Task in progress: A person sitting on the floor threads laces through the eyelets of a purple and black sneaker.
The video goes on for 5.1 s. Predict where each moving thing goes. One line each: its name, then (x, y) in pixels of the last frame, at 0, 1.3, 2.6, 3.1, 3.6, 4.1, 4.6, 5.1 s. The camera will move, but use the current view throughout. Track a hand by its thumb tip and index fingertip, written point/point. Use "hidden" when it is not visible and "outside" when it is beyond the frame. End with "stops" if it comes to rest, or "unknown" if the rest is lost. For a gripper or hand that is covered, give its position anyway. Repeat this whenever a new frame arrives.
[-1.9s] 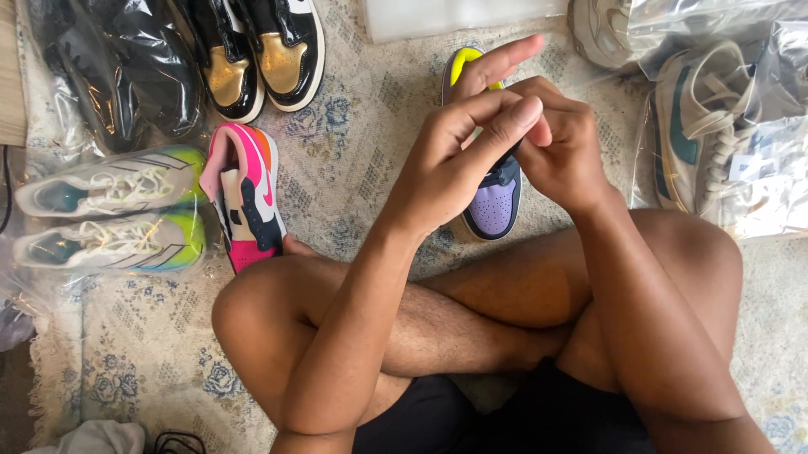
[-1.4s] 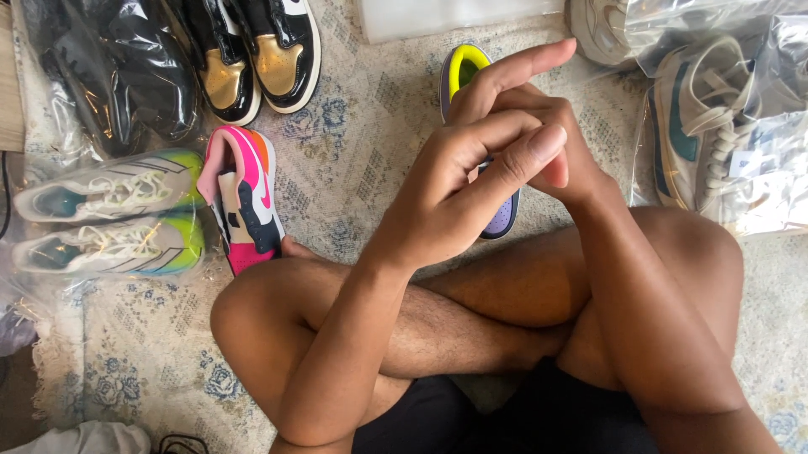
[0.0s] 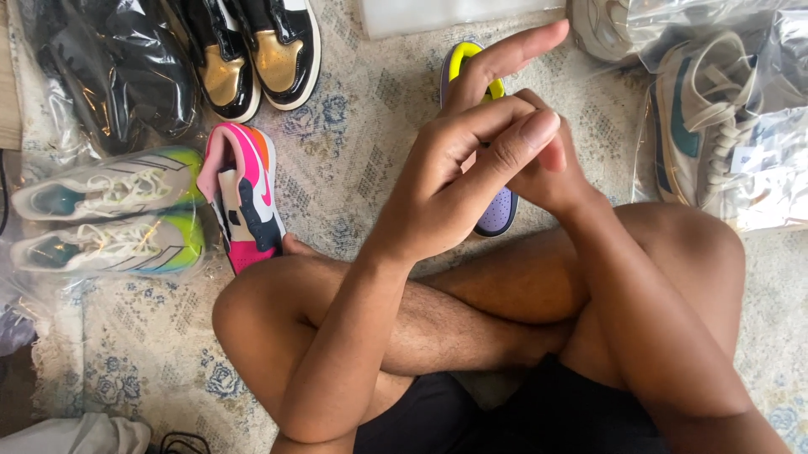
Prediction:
black shoelace: (485, 149) (480, 155) (480, 157) (527, 135) (536, 153) (529, 169) (524, 173) (493, 160)
left hand: (548, 133)/(555, 176) (544, 139)/(553, 172) (541, 142)/(539, 190) (529, 166)/(523, 208) (523, 207)/(487, 220) (526, 152)/(533, 90) (524, 126)/(522, 113) (478, 86)/(483, 86)
right hand: (484, 152)/(499, 131) (471, 143)/(481, 133) (501, 137)/(520, 150) (507, 107)/(508, 80) (518, 89)/(518, 70) (515, 95)/(506, 57) (499, 101)/(499, 49) (477, 123)/(474, 75)

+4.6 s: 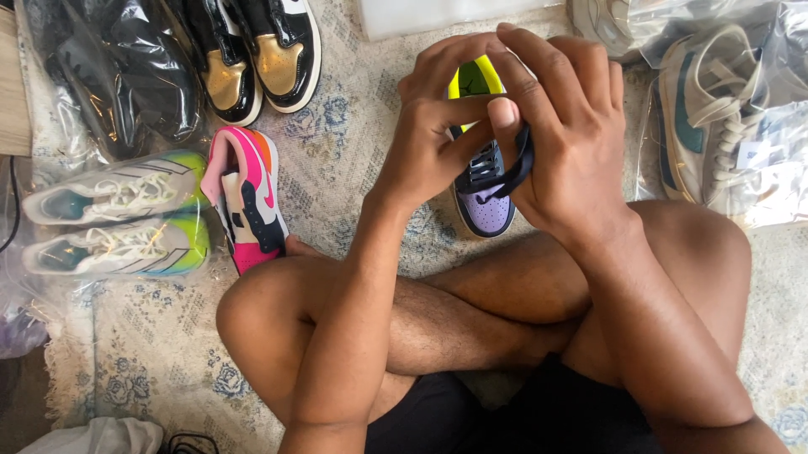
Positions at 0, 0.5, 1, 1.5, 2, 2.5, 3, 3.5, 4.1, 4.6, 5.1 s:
black shoelace: (518, 169) (488, 157) (477, 107) (536, 95) (574, 186) (536, 188) (502, 224) (489, 213) (494, 176) (483, 178) (487, 174)
left hand: (518, 121)/(517, 109) (473, 83)/(479, 82) (425, 71)/(425, 58) (453, 90)/(463, 99) (531, 250)/(501, 253) (502, 242)/(472, 245) (449, 171)/(438, 179) (439, 157)/(429, 170) (460, 159)/(439, 104) (463, 159)/(454, 98) (460, 161)/(466, 109)
right hand: (488, 97)/(488, 46) (466, 120)/(463, 72) (562, 140)/(541, 189) (747, 32)/(691, 85) (680, 29)/(663, 45) (542, 80)/(544, 127) (499, 175)/(511, 179) (476, 182)/(489, 178) (495, 142)/(497, 154) (482, 156)/(483, 165) (500, 153)/(505, 165)

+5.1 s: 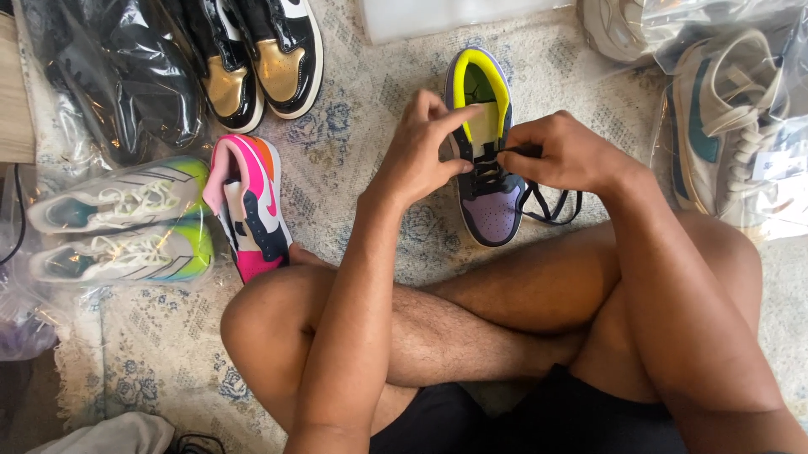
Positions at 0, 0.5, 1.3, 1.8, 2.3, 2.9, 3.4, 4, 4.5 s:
black shoelace: (495, 179) (498, 199) (493, 214) (494, 210) (490, 196) (488, 195) (492, 193) (497, 206) (505, 173)
left hand: (467, 165)/(473, 111) (471, 156)/(456, 167) (468, 195)/(461, 185) (453, 183)/(450, 190) (459, 175)/(453, 175) (450, 215)/(443, 223) (478, 177)/(468, 188) (488, 175)/(488, 181) (486, 192)/(481, 203)
right hand: (508, 158)/(514, 170) (506, 156)/(519, 171) (480, 170)/(488, 176) (487, 176)/(491, 177) (508, 174)/(505, 173) (518, 174)/(515, 176) (508, 172)/(506, 171) (495, 176)/(494, 183) (551, 177)/(541, 166)

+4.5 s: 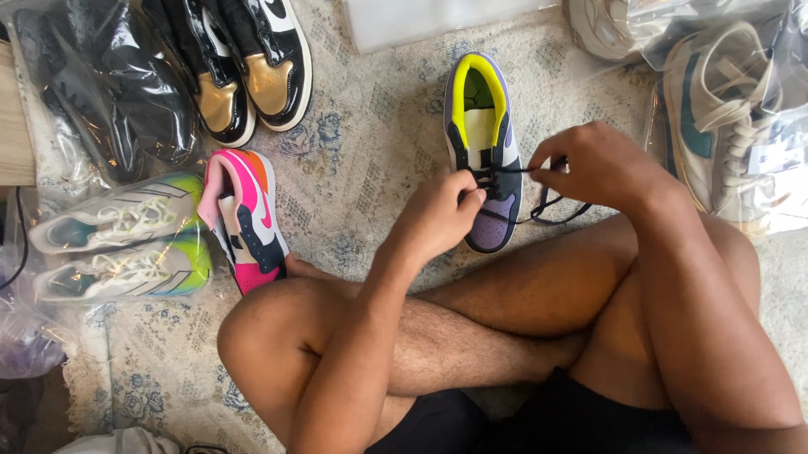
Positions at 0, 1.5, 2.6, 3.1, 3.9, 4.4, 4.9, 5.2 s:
black shoelace: (499, 177) (501, 177) (510, 179) (511, 175) (509, 177) (512, 182) stops
left hand: (480, 196)/(475, 208) (505, 192)/(449, 160) (510, 197)/(442, 154) (499, 193)/(441, 155) (491, 203)/(449, 159) (485, 200)/(446, 159) (502, 195)/(460, 171) (495, 184)/(465, 180)
right hand: (545, 179)/(534, 169) (479, 122)/(471, 98) (484, 123)/(460, 102) (484, 124)/(460, 99) (503, 160)/(460, 113) (487, 150)/(460, 76) (490, 135)/(468, 101) (489, 134)/(464, 96)

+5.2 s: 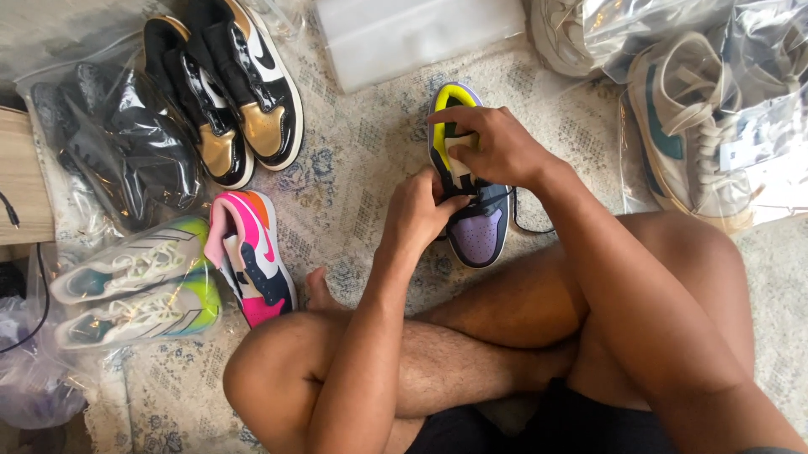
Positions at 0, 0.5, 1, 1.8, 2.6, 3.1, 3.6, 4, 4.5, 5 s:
left hand: (469, 200)/(441, 197) (468, 202)/(439, 197) (467, 204)/(440, 197) (470, 191)/(443, 196) (447, 213)/(440, 214) (457, 165)/(440, 125) (452, 151)/(451, 135) (444, 152)/(445, 134) (461, 171)/(452, 116) (469, 180)/(453, 123)
right hand: (457, 154)/(430, 121) (468, 185)/(434, 132) (451, 164)/(431, 137) (455, 160)/(433, 137) (453, 158)/(435, 135) (467, 158)/(437, 121) (456, 154)/(449, 135) (457, 152)/(460, 137) (458, 143)/(456, 137) (453, 143)/(452, 138)

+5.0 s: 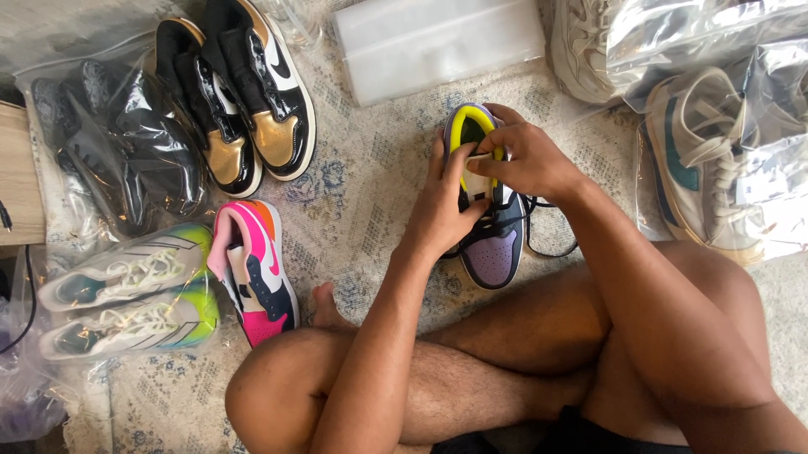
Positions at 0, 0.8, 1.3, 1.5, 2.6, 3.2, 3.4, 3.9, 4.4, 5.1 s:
black shoelace: (492, 222) (492, 222) (492, 222) (492, 222) (492, 224) (476, 231) (475, 236) (488, 232) (407, 210) (437, 197)
left hand: (486, 200)/(474, 143) (466, 174)/(470, 155) (467, 166)/(470, 158) (468, 163)/(471, 153) (460, 233)/(457, 233) (300, 194)/(296, 232) (248, 200)/(259, 237) (392, 205)/(353, 169) (490, 215)/(487, 212) (325, 158)/(335, 143)
right hand: (475, 164)/(473, 159) (474, 177)/(483, 170) (478, 167)/(480, 157) (477, 164)/(479, 156) (509, 204)/(531, 219) (577, 178)/(596, 211) (608, 175)/(628, 203) (580, 206)/(584, 231) (413, 252)/(403, 190) (504, 217)/(504, 220)

